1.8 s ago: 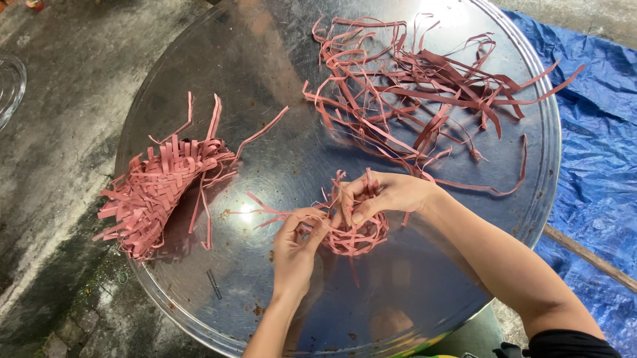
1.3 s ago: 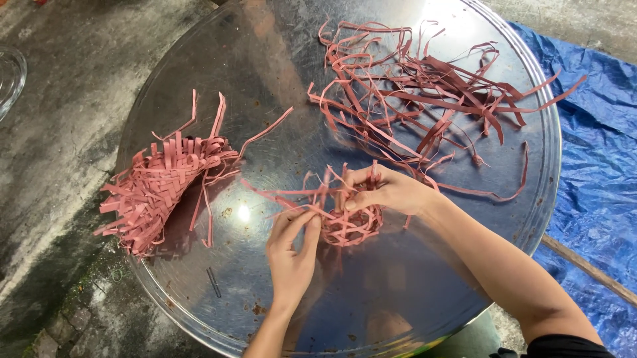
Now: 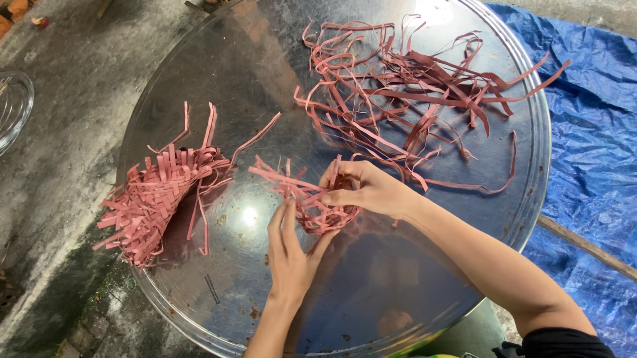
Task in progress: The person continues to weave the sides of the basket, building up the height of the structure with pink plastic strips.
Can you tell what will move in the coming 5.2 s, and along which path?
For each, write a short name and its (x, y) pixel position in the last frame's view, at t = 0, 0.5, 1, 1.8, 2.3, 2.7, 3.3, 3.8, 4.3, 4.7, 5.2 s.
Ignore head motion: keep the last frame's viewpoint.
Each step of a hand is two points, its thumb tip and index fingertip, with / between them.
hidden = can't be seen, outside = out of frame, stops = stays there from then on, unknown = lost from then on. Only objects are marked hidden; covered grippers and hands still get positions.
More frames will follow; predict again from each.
small partly woven pink basket: (325, 206) (327, 207) (327, 208) (332, 209) (332, 210) (334, 210) (332, 212) (329, 210) (310, 206) (310, 206) (302, 199)
left hand: (336, 228)/(293, 201) (336, 228)/(316, 204) (336, 231)/(302, 204) (345, 230)/(319, 206) (348, 231)/(327, 209) (351, 234)/(332, 211) (351, 233)/(326, 211) (343, 231)/(311, 201) (316, 222)/(288, 196) (315, 224)/(296, 202) (304, 223)/(274, 204)
right hand: (322, 199)/(323, 198) (324, 196)/(332, 200) (325, 200)/(334, 202) (325, 202)/(324, 195) (327, 202)/(330, 197) (330, 196)/(329, 197) (325, 198)/(322, 204) (326, 185)/(320, 143) (315, 232)/(299, 187) (318, 231)/(309, 198) (322, 229)/(318, 146)

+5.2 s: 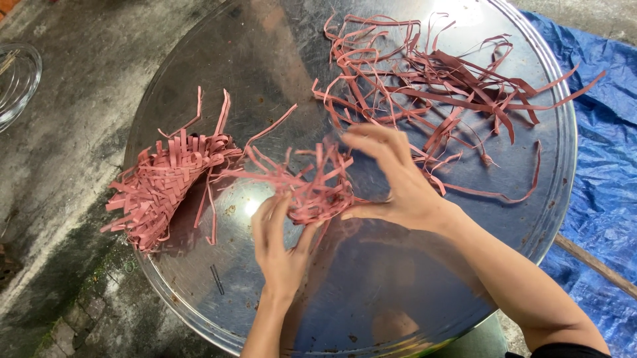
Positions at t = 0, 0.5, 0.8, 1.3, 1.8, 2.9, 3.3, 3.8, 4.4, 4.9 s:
small partly woven pink basket: (318, 192) (306, 196) (317, 194) (343, 205) (355, 213) (340, 207) (335, 207) (331, 201) (332, 203) (316, 190)
left hand: (317, 217)/(289, 195) (298, 222)/(261, 203) (315, 220)/(277, 198) (344, 229)/(319, 200) (344, 230)/(349, 215) (345, 230)/(320, 199) (336, 228)/(325, 201) (338, 221)/(291, 185) (338, 219)/(312, 197) (318, 216)/(282, 194)
right hand: (338, 223)/(342, 138) (356, 227)/(336, 159) (334, 222)/(332, 167) (354, 195)/(338, 160) (345, 204)/(333, 198) (346, 240)/(333, 192) (341, 237)/(345, 199) (334, 231)/(342, 197) (327, 239)/(331, 190) (346, 199)/(346, 168)

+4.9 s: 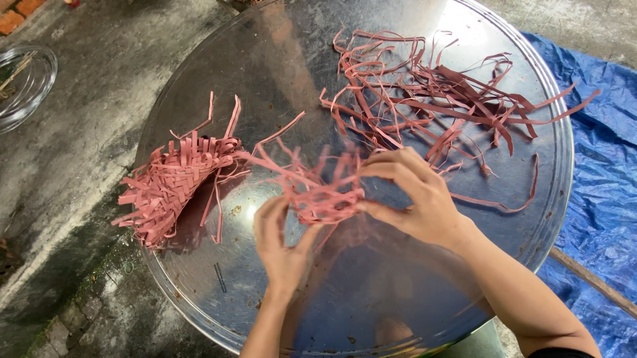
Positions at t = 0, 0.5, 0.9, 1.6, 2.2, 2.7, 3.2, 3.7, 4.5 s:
small partly woven pink basket: (324, 194) (326, 188) (330, 184) (329, 207) (320, 199) (317, 194) (321, 193) (317, 204) (313, 200)
left hand: (324, 220)/(290, 197) (316, 215)/(280, 192) (337, 224)/(260, 200) (328, 227)/(313, 210) (315, 220)/(282, 200) (321, 215)/(294, 204) (334, 219)/(304, 198) (328, 220)/(296, 210) (321, 218)/(299, 210)
right hand: (354, 203)/(355, 173) (340, 209)/(345, 151) (343, 199)/(344, 161) (365, 228)/(337, 201) (355, 213)/(345, 204) (337, 204)/(331, 187) (334, 207)/(330, 192) (337, 210)/(336, 195) (346, 210)/(347, 218)

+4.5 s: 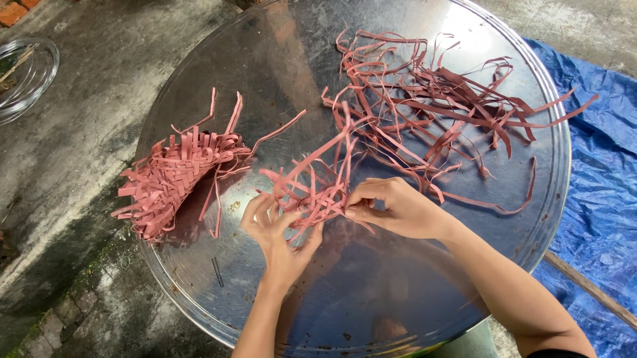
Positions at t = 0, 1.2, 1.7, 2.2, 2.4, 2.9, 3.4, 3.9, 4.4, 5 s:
left hand: (323, 219)/(301, 210) (321, 212)/(311, 211) (328, 219)/(319, 212) (331, 220)/(316, 197) (330, 219)/(317, 198) (329, 222)/(319, 201) stops
right hand: (348, 211)/(349, 219) (340, 214)/(341, 216) (338, 196)/(329, 192) (333, 198)/(331, 203) (335, 197)/(332, 199) (340, 198)/(333, 200) (339, 207)/(346, 210) (340, 204)/(344, 209) (344, 195)/(343, 198) (345, 184)/(337, 167)

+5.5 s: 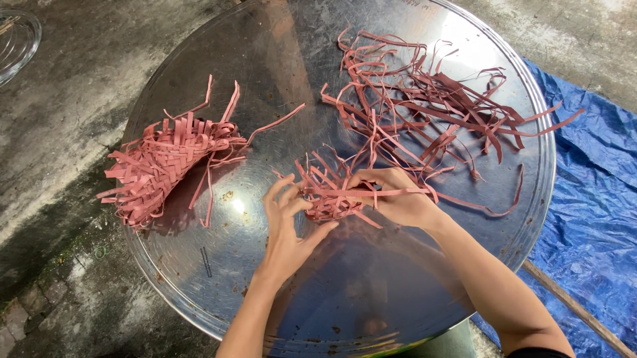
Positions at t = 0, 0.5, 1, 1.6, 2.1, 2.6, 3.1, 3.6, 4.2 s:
small partly woven pink basket: (331, 199) (329, 204) (327, 212) (331, 205) (340, 192) (340, 189) (343, 183) (341, 192) (341, 196)
left hand: (336, 222)/(312, 205) (299, 192)/(312, 192) (310, 199)/(325, 206) (326, 196)/(321, 194) (348, 167)/(330, 177) (338, 145)/(337, 146) (326, 197)/(312, 176) (334, 198)/(331, 197) (336, 198)/(332, 201)
right hand: (348, 192)/(348, 196) (348, 197)/(350, 198) (343, 204)/(344, 210) (344, 199)/(348, 197) (359, 178)/(362, 183) (363, 176)/(365, 182) (361, 175)/(364, 182) (358, 190)/(356, 189) (341, 190)/(341, 192)

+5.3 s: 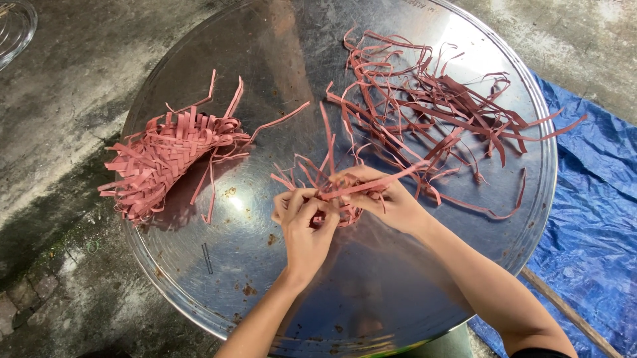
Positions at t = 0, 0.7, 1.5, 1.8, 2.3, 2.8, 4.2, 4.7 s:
small partly woven pink basket: (336, 203) (342, 197) (340, 188) (340, 190) (340, 207) stops
left hand: (333, 199)/(328, 221) (353, 215)/(337, 194) (346, 208)/(330, 186) (310, 194)/(312, 178) (330, 204)/(329, 191) (338, 208)/(336, 203) (339, 207)/(334, 206) (326, 198)/(325, 196)
right hand: (342, 195)/(339, 189) (350, 189)/(352, 185) (347, 183)/(349, 180) (350, 189)/(353, 188) (336, 211)/(340, 206) (340, 195)/(336, 194) (348, 186)/(343, 192) (360, 176)/(350, 181)

